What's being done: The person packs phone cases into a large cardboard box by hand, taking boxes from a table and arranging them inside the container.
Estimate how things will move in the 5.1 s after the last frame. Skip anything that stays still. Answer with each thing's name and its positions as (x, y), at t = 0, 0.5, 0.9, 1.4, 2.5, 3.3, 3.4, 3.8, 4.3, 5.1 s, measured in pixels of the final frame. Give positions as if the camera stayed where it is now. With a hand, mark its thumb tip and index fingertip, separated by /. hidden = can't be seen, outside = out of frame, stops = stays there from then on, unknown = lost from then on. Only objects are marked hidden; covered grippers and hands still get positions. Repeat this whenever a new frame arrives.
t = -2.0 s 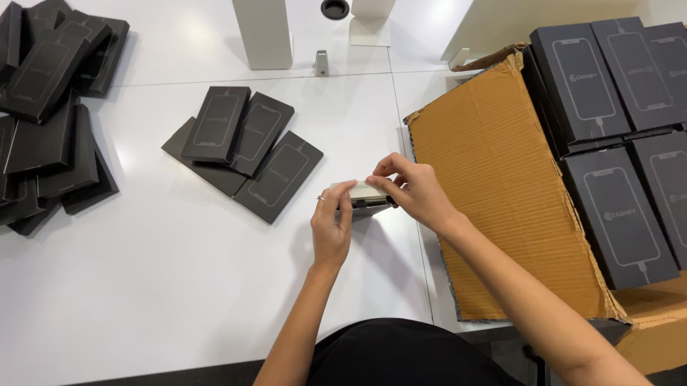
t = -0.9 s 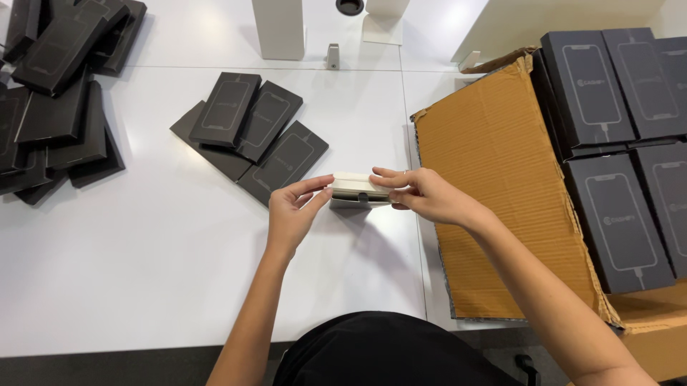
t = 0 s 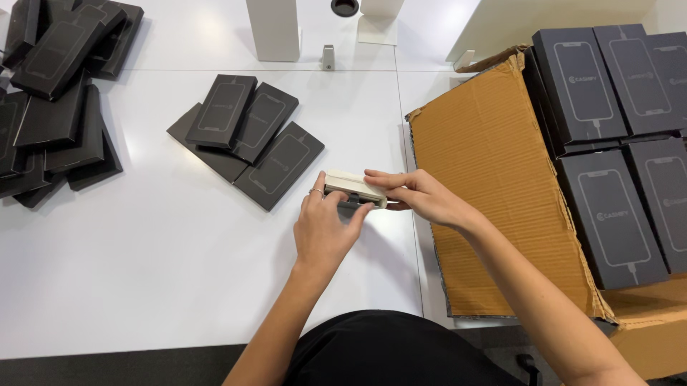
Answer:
black phone case box: (355, 195) (354, 193) (354, 191) (353, 191) (350, 193) (349, 199) (349, 200) (349, 201) (346, 202) (470, 156)
left hand: (369, 210)/(343, 203) (352, 210)/(346, 213) (354, 204)/(348, 191) (347, 204)/(349, 199) (323, 178)/(329, 175) (336, 190)/(323, 171) (335, 190)/(330, 174) (336, 189)/(336, 187) (321, 192)/(320, 178) (462, 216)/(452, 199)
right hand: (388, 188)/(367, 179) (389, 195)/(365, 175) (387, 195)/(364, 175) (388, 195)/(364, 176) (374, 197)/(362, 174) (375, 194)/(367, 179) (374, 194)/(367, 180) (377, 201)/(366, 191) (374, 209)/(370, 205) (496, 254)/(497, 242)

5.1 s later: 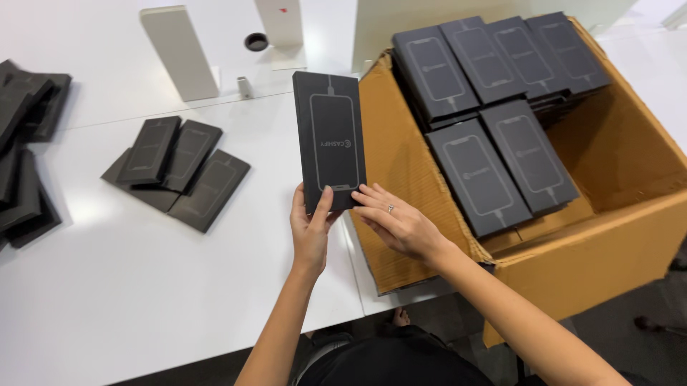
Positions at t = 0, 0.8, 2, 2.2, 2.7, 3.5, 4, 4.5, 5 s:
black phone case box: (330, 142) (559, 161) (579, 165) (579, 165) hidden hidden hidden hidden hidden
black phone case box: (149, 150) (149, 150) (149, 150) (149, 150) (149, 150) (155, 147) (164, 148) (220, 159) (246, 189)
black phone case box: (209, 190) (209, 190) (209, 190) (209, 190) (209, 190) (207, 180) (219, 177) (187, 163) (187, 163)
left hand: (325, 191)/(324, 181) (497, 135)/(486, 121) (524, 172)/(499, 126) (450, 165)/(421, 129) (263, 208)/(229, 200) (155, 161)/(125, 158) (194, 179)/(152, 168) (227, 191)/(194, 161) (238, 192)/(235, 178)
right hand: (362, 219)/(357, 207) (614, 166)/(626, 139) (542, 167)/(564, 148) (582, 134)/(612, 113) (352, 182)/(355, 138) (201, 229)/(195, 193) (229, 230)/(229, 202) (242, 185)/(225, 164) (274, 193)/(273, 182)

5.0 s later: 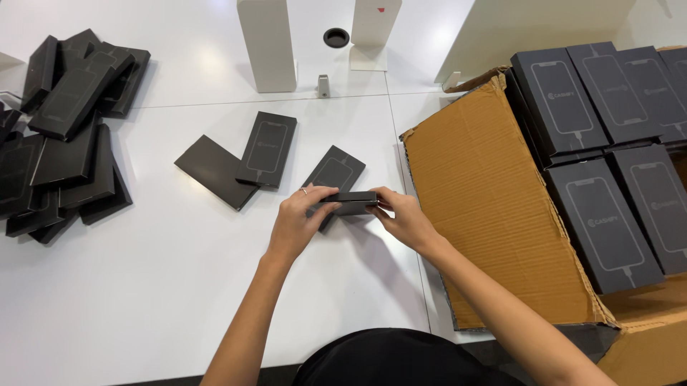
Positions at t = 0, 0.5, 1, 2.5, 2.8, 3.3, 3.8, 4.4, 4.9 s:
black phone case box: (349, 203) (352, 206) (359, 204) (365, 209) (364, 208) (362, 201) (373, 198) (394, 204) (410, 209)
left hand: (338, 204)/(337, 189) (346, 203)/(343, 192) (352, 208)/(352, 197) (350, 197)/(345, 206) (350, 193)/(338, 213) (340, 185)/(332, 206) (364, 199)/(350, 193) (366, 199)/(366, 195) (362, 200)/(371, 198)
right hand: (368, 207)/(368, 195) (369, 205)/(364, 193) (378, 206)/(368, 194) (375, 201)/(371, 199) (374, 200)/(373, 191) (368, 205)/(369, 190) (403, 198)/(385, 181) (422, 208)/(408, 191) (437, 216)/(425, 196)

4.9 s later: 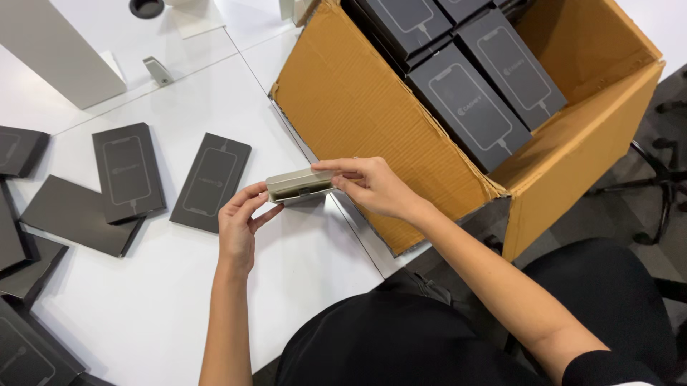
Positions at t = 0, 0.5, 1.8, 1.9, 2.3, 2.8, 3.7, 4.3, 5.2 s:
black phone case box: (301, 188) (300, 186) (299, 189) (296, 190) (297, 186) (292, 189) (300, 191) (358, 136) (584, 122)
left hand: (261, 194)/(270, 187) (293, 202)/(282, 195) (254, 196)/(254, 177) (260, 195)/(254, 175) (281, 197)/(272, 181) (275, 193)/(268, 180) (286, 201)/(279, 190) (360, 199)/(346, 172) (524, 93)/(502, 135)
right hand: (334, 179)/(315, 165) (333, 184)/(313, 168) (337, 178)/(311, 167) (330, 182)/(310, 169) (324, 181)/(310, 158) (318, 182)/(313, 170) (322, 187)/(326, 179) (432, 185)/(440, 189) (612, 157)/(625, 83)

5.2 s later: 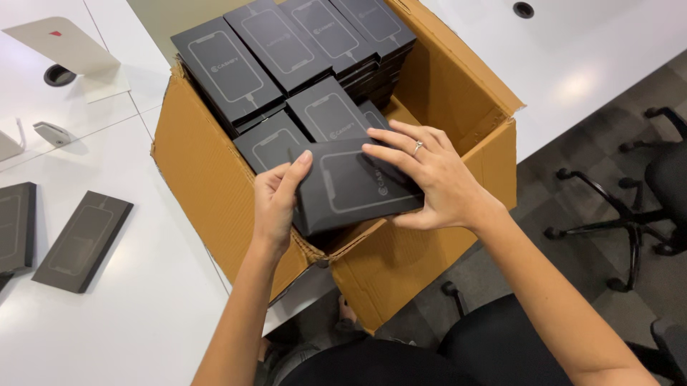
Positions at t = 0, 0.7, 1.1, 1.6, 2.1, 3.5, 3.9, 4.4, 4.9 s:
black phone case box: (365, 182) (414, 118) (385, 132) (396, 123) hidden hidden hidden hidden hidden
black phone case box: (83, 241) (83, 241) (83, 241) (83, 241) (83, 241) (133, 250) (88, 260) (52, 267) (58, 262)
left hand: (304, 156)/(305, 193) (299, 169)/(298, 157) (308, 169)/(299, 151) (237, 176)/(216, 159) (136, 250)/(104, 252) (122, 276)/(114, 265) (76, 268)/(76, 249) (56, 274)/(41, 258) (56, 269)/(47, 262)
right hand: (392, 216)/(369, 149) (400, 147)/(421, 105) (388, 146)/(389, 116) (410, 82)/(433, 52) (203, 168)/(210, 119) (140, 264)/(143, 224) (110, 288)/(112, 268) (91, 261)/(98, 252) (84, 260)/(101, 252)

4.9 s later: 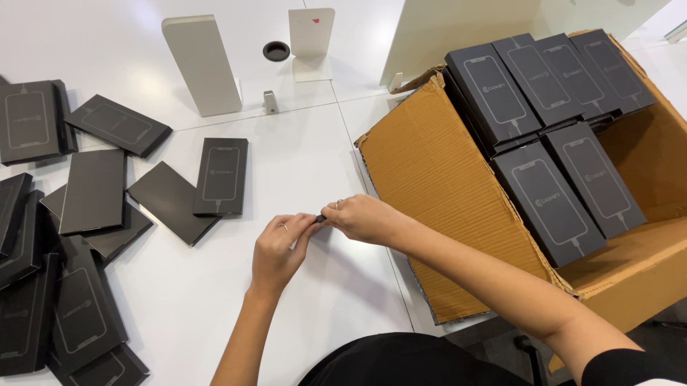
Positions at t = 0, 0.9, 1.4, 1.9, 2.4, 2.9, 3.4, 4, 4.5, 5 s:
black phone case box: (319, 220) (317, 217) (313, 212) (316, 219) (317, 226) (313, 216) (318, 240) (312, 220) stops
left hand: (312, 225)/(311, 217) (310, 222)/(297, 199) (283, 219)/(279, 210) (308, 235)/(306, 229) (312, 247)/(323, 247) (283, 219)/(293, 208) (291, 216)/(295, 197) (311, 219)/(283, 197) (298, 213)/(296, 205) (304, 215)/(306, 210)
right hand: (325, 223)/(339, 219) (318, 205)/(324, 202) (328, 209)/(320, 196) (349, 218)/(320, 204) (350, 225)/(321, 214) (341, 218)/(317, 204) (335, 211)/(322, 198) (336, 201)/(322, 197) (333, 208)/(331, 200) (337, 212)/(328, 206)

